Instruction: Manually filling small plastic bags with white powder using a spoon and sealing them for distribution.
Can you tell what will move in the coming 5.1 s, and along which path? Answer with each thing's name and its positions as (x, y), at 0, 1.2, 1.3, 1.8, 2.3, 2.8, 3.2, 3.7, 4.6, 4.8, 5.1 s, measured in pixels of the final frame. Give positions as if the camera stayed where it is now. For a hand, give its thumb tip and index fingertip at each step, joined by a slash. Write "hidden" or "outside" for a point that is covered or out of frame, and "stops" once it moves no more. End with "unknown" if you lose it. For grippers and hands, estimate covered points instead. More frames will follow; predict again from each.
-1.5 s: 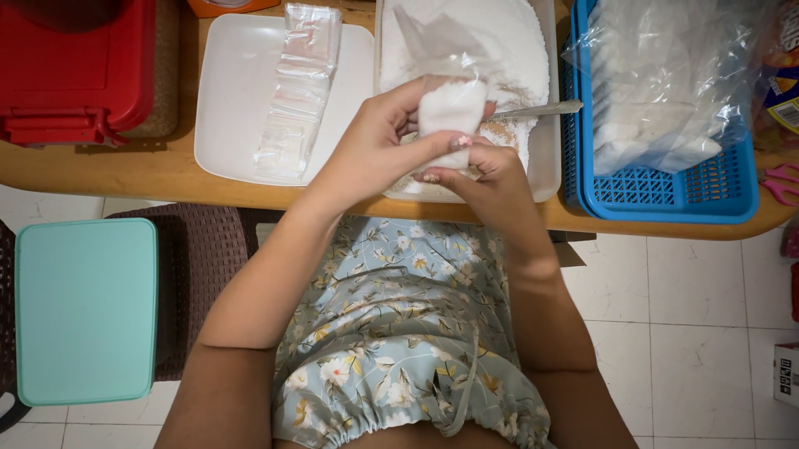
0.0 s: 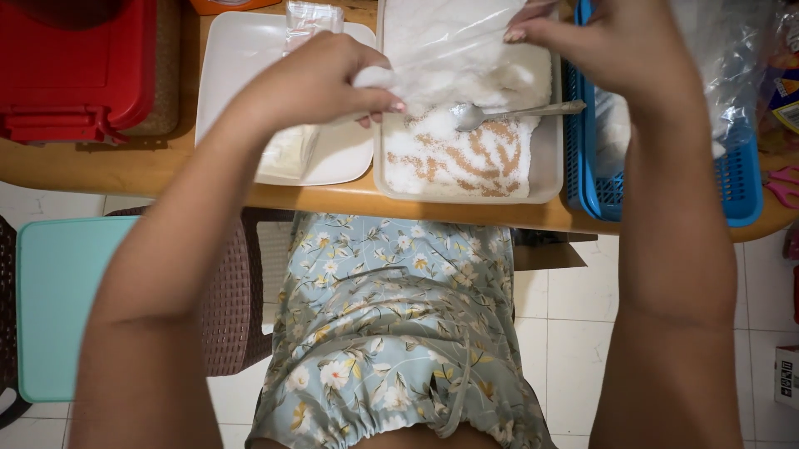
small clear plastic bag of white powder: (390, 75) (370, 66) (372, 64) (377, 56) (378, 57) (377, 59) (369, 62) (350, 76) (437, 96) (438, 99) (442, 115)
left hand: (403, 112)/(385, 106) (368, 90)/(351, 83) (369, 88)/(349, 79) (366, 85)/(363, 65) (364, 86)/(351, 70) (364, 90)/(352, 71) (363, 92)/(341, 82) (355, 98)/(327, 100) (468, 107)/(475, 97) (471, 113)/(478, 103) (475, 130)/(482, 120)
right hand: (505, 37)/(515, 21) (453, 90)/(459, 94) (450, 95)/(460, 97) (442, 106)/(459, 102) (442, 110)/(456, 106) (444, 105)/(455, 102) (448, 101)/(453, 102) (480, 47)/(473, 46) unknown

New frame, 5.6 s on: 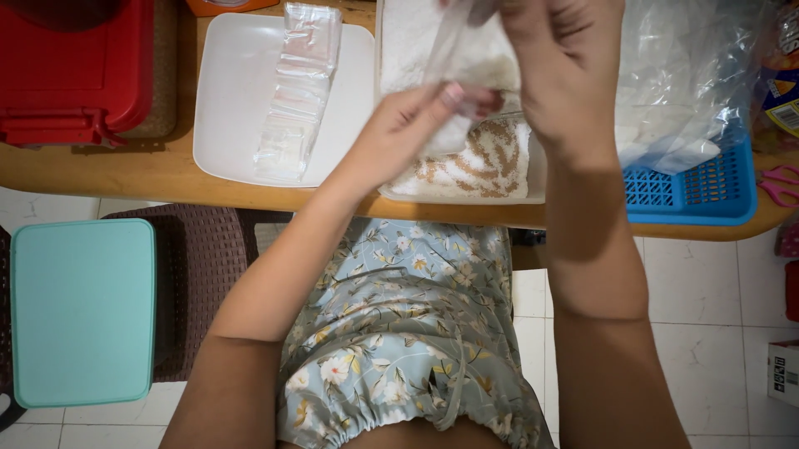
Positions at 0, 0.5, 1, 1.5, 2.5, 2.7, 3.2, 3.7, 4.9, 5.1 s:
small clear plastic bag of white powder: (447, 115) (426, 105) (436, 108) (421, 120) (443, 154) (439, 141) (463, 154) (441, 143) (432, 123) (422, 137)
left hand: (454, 98)/(485, 96) (385, 33)/(445, 19) (397, 55)/(446, 40) (409, 59)/(463, 46) (472, 100)/(505, 129) (456, 81)/(498, 86) (472, 128)/(506, 117) (458, 90)/(504, 95) (453, 144)/(464, 140) (442, 162)/(450, 157)
right hand: outside/(475, 17) (436, 123)/(444, 128) (477, 122)/(457, 125) (418, 166)/(420, 135) (439, 160)/(427, 165) (439, 159)/(410, 163) (427, 165)/(437, 128) (412, 184)/(410, 161) (467, 138)/(466, 83) (492, 62)/(488, 65)

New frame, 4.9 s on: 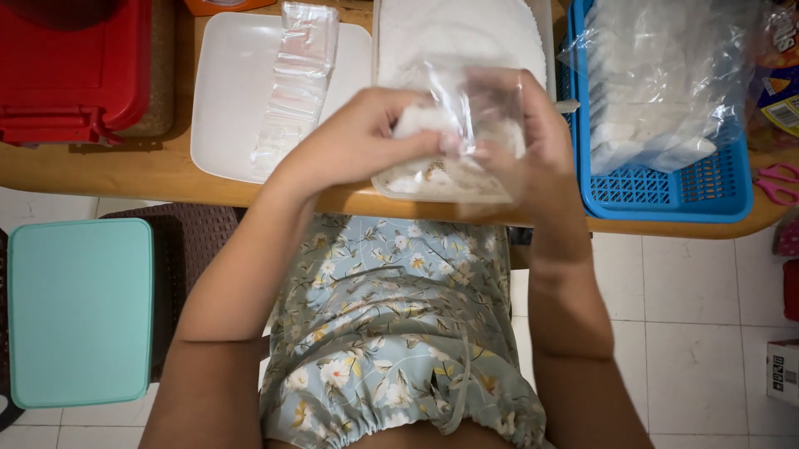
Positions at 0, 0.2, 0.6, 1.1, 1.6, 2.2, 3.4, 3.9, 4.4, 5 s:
small clear plastic bag of white powder: (431, 122) (420, 137) (390, 92) (359, 83) (360, 74) (364, 68) (437, 102) (443, 97) (428, 132) (435, 112)
left hand: (451, 143)/(462, 140) (441, 162)/(448, 156) (401, 123)/(399, 118) (356, 107)/(330, 105) (350, 104)/(332, 93) (356, 91)/(332, 85) (460, 124)/(471, 110) (473, 59)/(484, 55) (448, 46)/(490, 70) (442, 54)/(459, 46)
right hand: (465, 137)/(464, 83) (490, 62)/(486, 65) (511, 21)/(512, 13) (464, 85)/(463, 80) (451, 102)/(454, 103) (446, 107)/(451, 106) unknown

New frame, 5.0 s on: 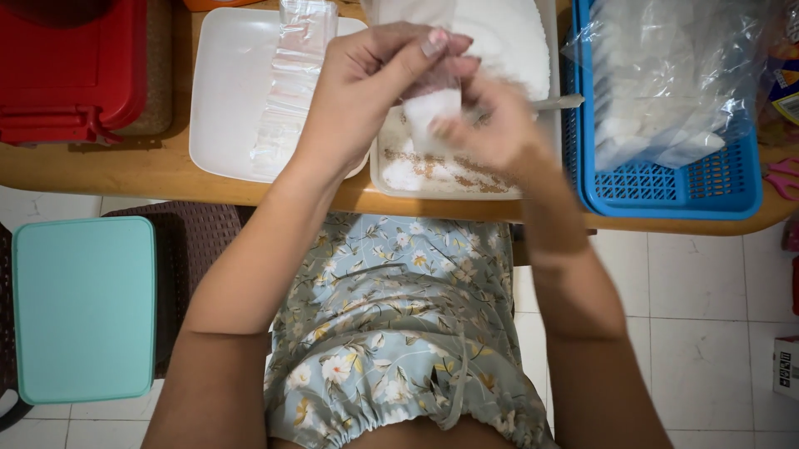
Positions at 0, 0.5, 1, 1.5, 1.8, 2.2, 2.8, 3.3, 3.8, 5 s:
small clear plastic bag of white powder: (433, 110) (439, 121) (434, 114) (435, 120) (450, 136) (440, 142) (439, 137) (438, 131) (439, 132) (431, 133)
left hand: (440, 50)/(458, 41) (450, 125)/(467, 82) (440, 103)/(455, 65) (446, 111)/(461, 76) (447, 124)/(475, 93) (450, 96)/(485, 90) (448, 94)/(484, 87) (436, 81)/(480, 85) (452, 76)/(491, 58) (433, 61)/(484, 69)
right hand: (433, 121)/(432, 96) (420, 154)/(414, 165) (442, 152)/(421, 146) (442, 155)/(416, 144) (431, 160)/(422, 158) (422, 170)/(415, 156) (410, 182)/(409, 172) (416, 177)/(406, 168) (424, 161)/(406, 158) (431, 173)/(409, 157)

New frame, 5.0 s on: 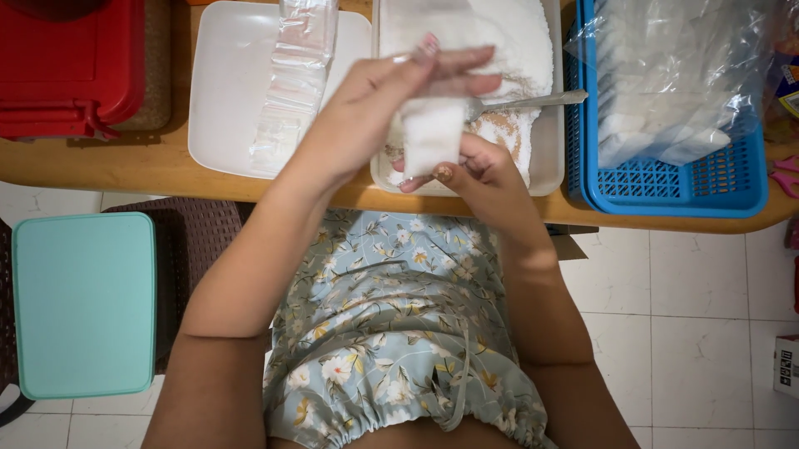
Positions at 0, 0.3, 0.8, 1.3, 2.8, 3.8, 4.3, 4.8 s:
small clear plastic bag of white powder: (433, 128) (430, 126) (434, 126) (436, 144) (759, 149) (716, 134) (709, 137) hidden
left hand: (435, 54)/(488, 62) (416, 51)/(481, 70) (421, 54)/(480, 42) (447, 80)/(487, 65) (658, 92)/(669, 95) unknown
right hand: (432, 169)/(410, 152) (438, 154)/(421, 168) (440, 154)/(420, 154) (431, 152)/(424, 134) outside (775, 74)/(756, 84) unknown

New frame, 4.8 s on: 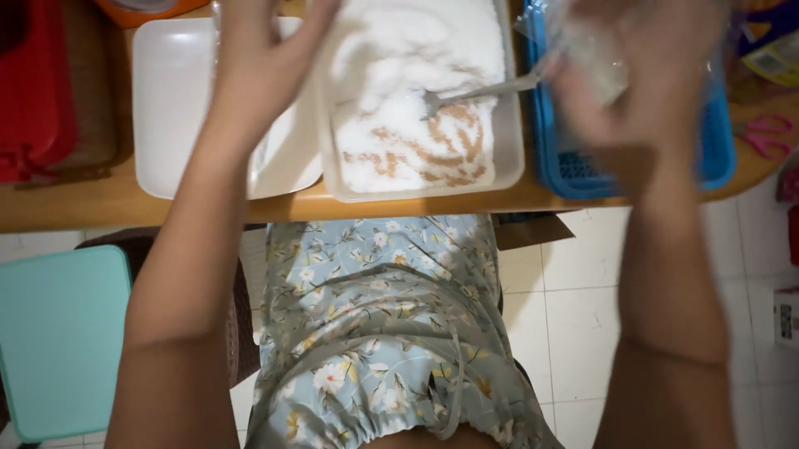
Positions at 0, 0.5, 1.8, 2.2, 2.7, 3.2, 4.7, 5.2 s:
empty small clear plastic bag: hidden hidden hidden (239, 116) (240, 116) (187, 126) (333, 236) (339, 233)

